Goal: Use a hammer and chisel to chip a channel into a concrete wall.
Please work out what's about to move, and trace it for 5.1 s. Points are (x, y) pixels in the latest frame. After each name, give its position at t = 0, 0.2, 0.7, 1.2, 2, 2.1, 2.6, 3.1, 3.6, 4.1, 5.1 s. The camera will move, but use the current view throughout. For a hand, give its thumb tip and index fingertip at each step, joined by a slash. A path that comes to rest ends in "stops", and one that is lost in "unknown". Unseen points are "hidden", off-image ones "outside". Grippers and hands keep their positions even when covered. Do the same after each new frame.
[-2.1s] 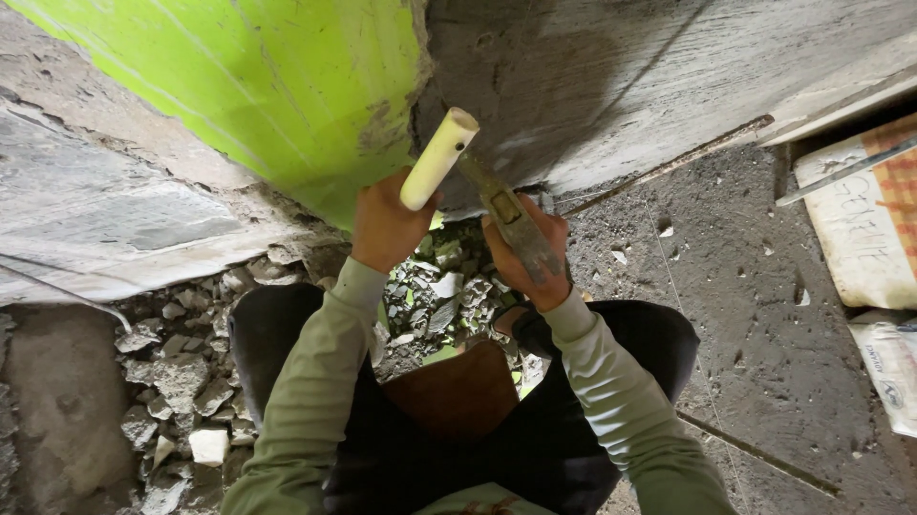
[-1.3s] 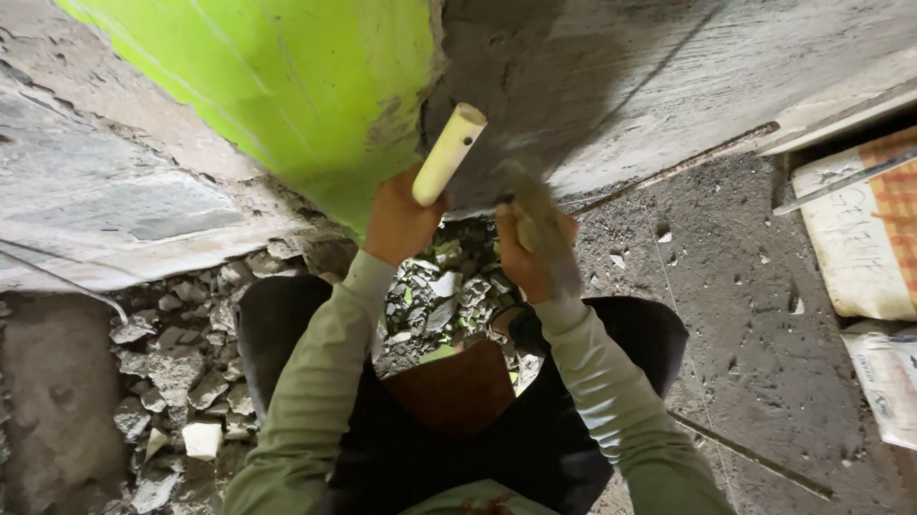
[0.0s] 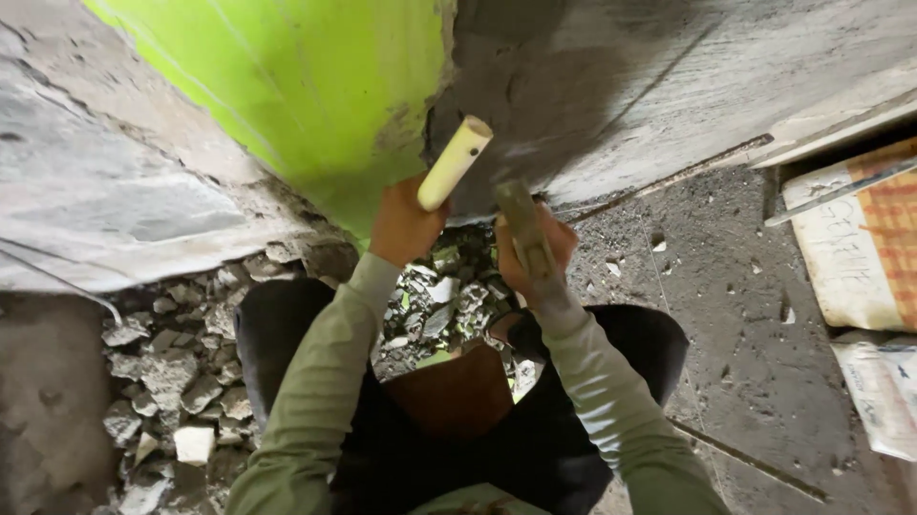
pale yellow pipe-handled nail chisel: (451, 169) (443, 164) (450, 172) (444, 168) (449, 165) (451, 168) (442, 166) (439, 152) (468, 131) (466, 158) (420, 161)
claw hammer with wooden handle: (530, 249) (524, 223) (519, 241) (516, 268) (521, 257) (519, 261) (512, 272) (466, 221) (471, 224) (483, 252) (509, 211)
left hand: (441, 203)/(441, 197) (437, 200)/(437, 196) (444, 203)/(439, 199) (450, 202)/(442, 203) (460, 198)/(450, 203) (461, 198)/(451, 205) (462, 205)/(452, 211) (463, 197)/(452, 188) (477, 175)/(463, 169) (457, 192)/(451, 181) (428, 195)/(421, 192)
right hand: (491, 212)/(506, 231) (497, 216)/(497, 165) (503, 218)/(506, 237) (496, 245)/(508, 230) (507, 238)/(510, 231) (515, 239)/(513, 234) (509, 246)/(507, 241) (462, 210)/(477, 220) (486, 204)/(487, 220) (492, 228)/(482, 231) (485, 214)/(487, 199)

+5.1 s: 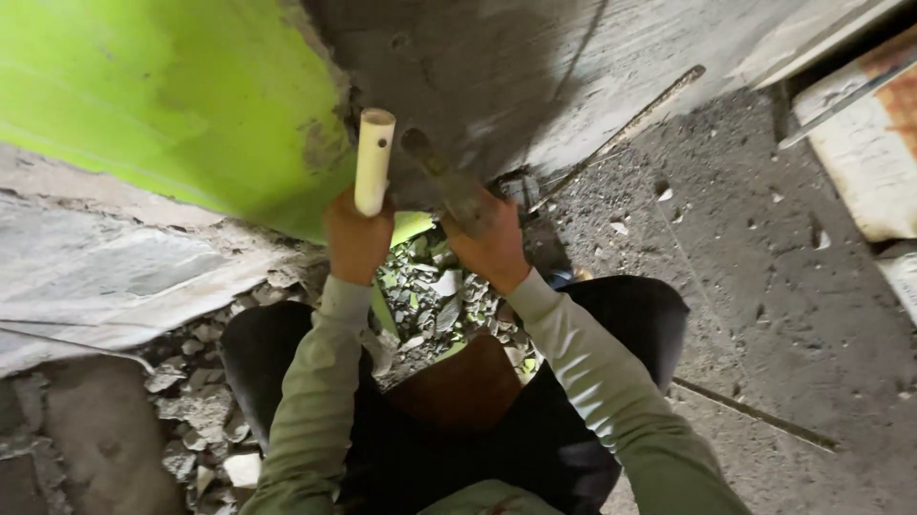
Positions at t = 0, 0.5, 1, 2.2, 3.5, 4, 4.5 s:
pale yellow pipe-handled nail chisel: (372, 169) (387, 194) (392, 175) (395, 167) stops
claw hammer with wooden handle: (463, 205) (517, 191) (508, 190) (446, 213) (475, 198) (501, 214) (468, 199)
left hand: (388, 202)/(381, 200) (422, 210)/(391, 225) (407, 200)/(385, 213) (408, 191)/(395, 209) (412, 196)/(401, 213) (413, 191)/(402, 211) (409, 188)/(395, 206)
right hand: (440, 212)/(438, 197) (483, 195)/(494, 174) (476, 194)/(486, 174) (426, 232)/(434, 224) (452, 212)/(463, 211) (470, 196)/(465, 207) (423, 209)/(441, 202)

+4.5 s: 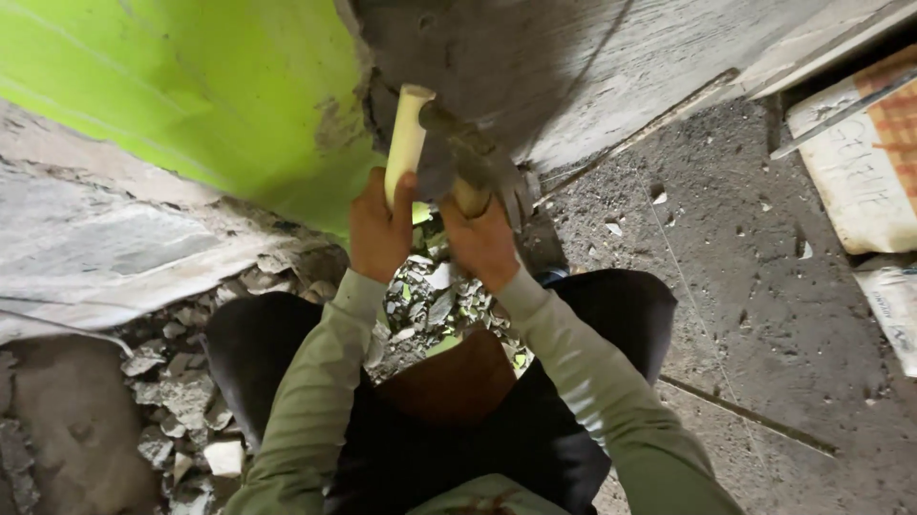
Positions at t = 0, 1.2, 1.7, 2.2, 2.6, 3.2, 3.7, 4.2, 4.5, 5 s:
pale yellow pipe-handled nail chisel: (404, 152) (411, 157) (416, 163) (413, 169) (401, 166) (421, 169) (405, 161) (398, 156) (398, 155) (422, 173)
claw hammer with wooden handle: (471, 190) (499, 201) (508, 239) (468, 234) (458, 244) (460, 226) (525, 203) (470, 192) (476, 191) (513, 190)
left hand: (415, 175)/(399, 193) (408, 190)/(400, 205) (422, 189)/(417, 203) (433, 197)/(424, 207) (418, 202)/(412, 214) (408, 206)/(395, 199) (430, 192)/(393, 194) (428, 187)/(394, 192) (428, 186)/(393, 192) (438, 201)/(413, 202)
right hand: (426, 198)/(444, 192) (470, 201)/(485, 208) (476, 215)/(488, 217) (455, 214)/(434, 201) (447, 238)/(457, 230) (449, 226)/(456, 222) (480, 197)/(489, 200) (451, 205)/(459, 210) (451, 203)/(457, 207) (479, 198)/(490, 202)

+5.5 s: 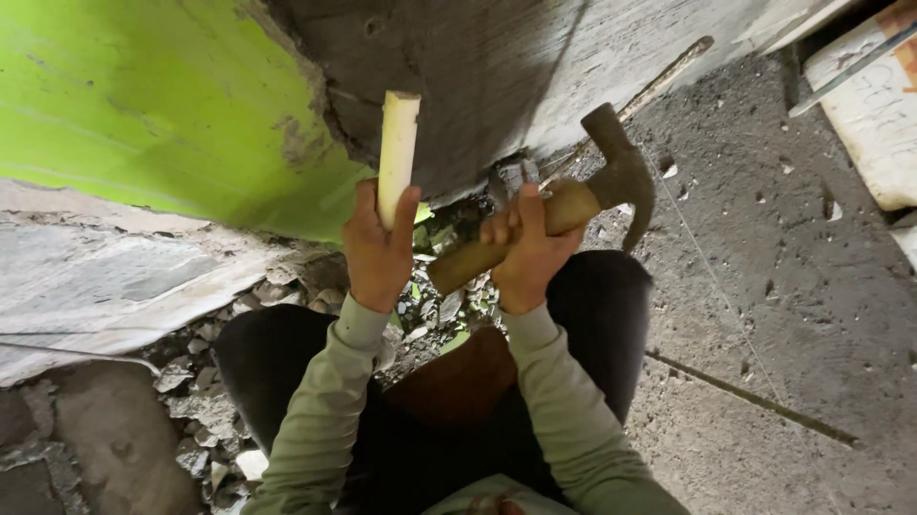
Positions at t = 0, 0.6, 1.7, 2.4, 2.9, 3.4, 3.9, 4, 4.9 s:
claw hammer with wooden handle: (567, 209) (473, 198) (462, 206) (466, 207) (507, 232) (466, 208) (506, 241) (494, 235) (514, 211)
right hand: (535, 183)/(556, 183) (437, 212)/(451, 197) (433, 210)/(447, 205) (442, 208)/(452, 197) (466, 207)/(475, 210) (438, 211)/(441, 201) (449, 205)/(449, 224) (435, 234)/(442, 218) (477, 204)/(491, 202)

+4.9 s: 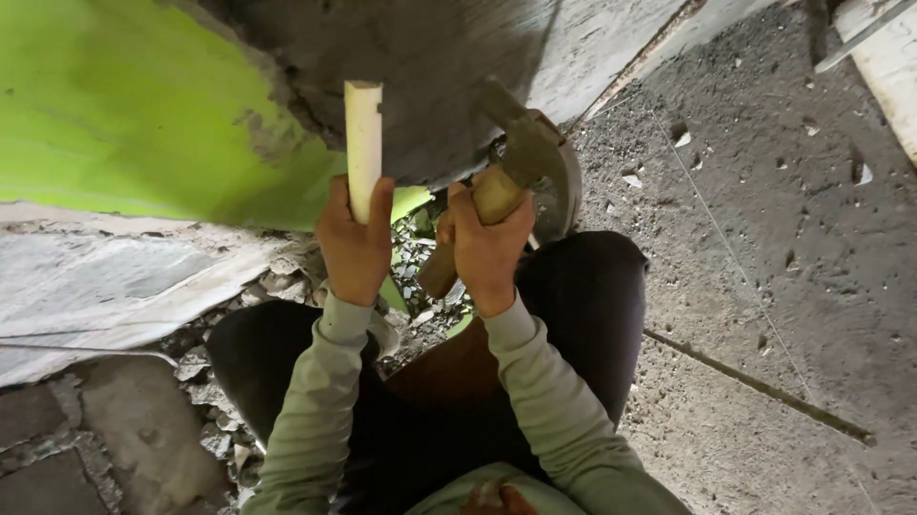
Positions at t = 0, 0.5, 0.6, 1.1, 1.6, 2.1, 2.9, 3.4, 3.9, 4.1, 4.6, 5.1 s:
pale yellow pipe-handled nail chisel: (364, 154) (367, 148) (371, 146) (361, 145) (368, 163) (384, 156) (369, 152) (385, 155) (387, 153) (387, 148) (411, 137) (414, 122)
claw hammer with wooden handle: (499, 192) (454, 170) (470, 169) (490, 145) (543, 128) (509, 147) (539, 169) (502, 203) (475, 197) (510, 189) (499, 185) (488, 174)
left hand: (388, 179)/(371, 197) (399, 177)/(380, 185) (400, 175)/(379, 185) (393, 176)/(375, 188) (382, 199)/(376, 186) (397, 194)/(392, 181) (378, 189)/(384, 191) (390, 192)/(387, 193) (394, 191)/(391, 194) (396, 186)/(391, 186) (424, 171)/(417, 172) (423, 160)/(422, 153)
right hand: (459, 186)/(474, 184) (421, 183)/(444, 163) (439, 178)/(446, 171) (442, 166)/(499, 118) (532, 135)/(540, 106) (471, 178)/(489, 141) (480, 185)/(503, 167) (449, 213)/(475, 198) (429, 218)/(439, 202) (466, 203)/(491, 184) (449, 198)/(469, 189) (451, 193)/(473, 168)

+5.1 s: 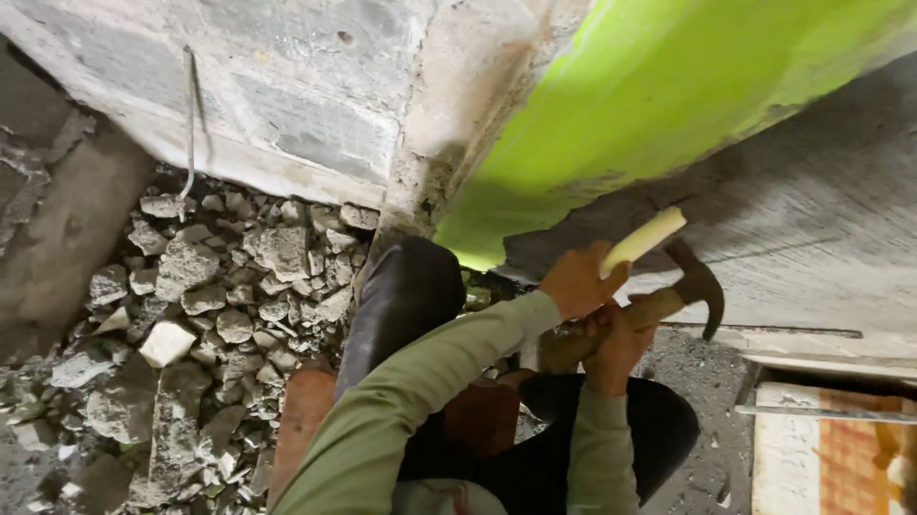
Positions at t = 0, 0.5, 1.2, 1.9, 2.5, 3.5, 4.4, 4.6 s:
pale yellow pipe-handled nail chisel: (639, 242) (641, 239) (637, 243) (617, 248) (607, 243) (608, 241) (597, 233) (595, 235)
claw hammer with wooden handle: (648, 309) (654, 305) (672, 340) (664, 341) (666, 360) (662, 363) (662, 368) (579, 287)
left hand: (631, 268)/(611, 258) (631, 268)/(610, 252) (622, 269)/(605, 261) (605, 266)/(599, 267) (594, 262)/(588, 263) (598, 259)/(587, 263) (582, 251)/(577, 252) (582, 244)/(570, 246)
right hand: (611, 297)/(636, 296) (614, 296)/(638, 292) (650, 325)/(648, 320) (631, 319)/(657, 320) (637, 316)/(651, 324) (636, 319)/(661, 330) (637, 322)/(658, 332) (558, 290)/(570, 283)

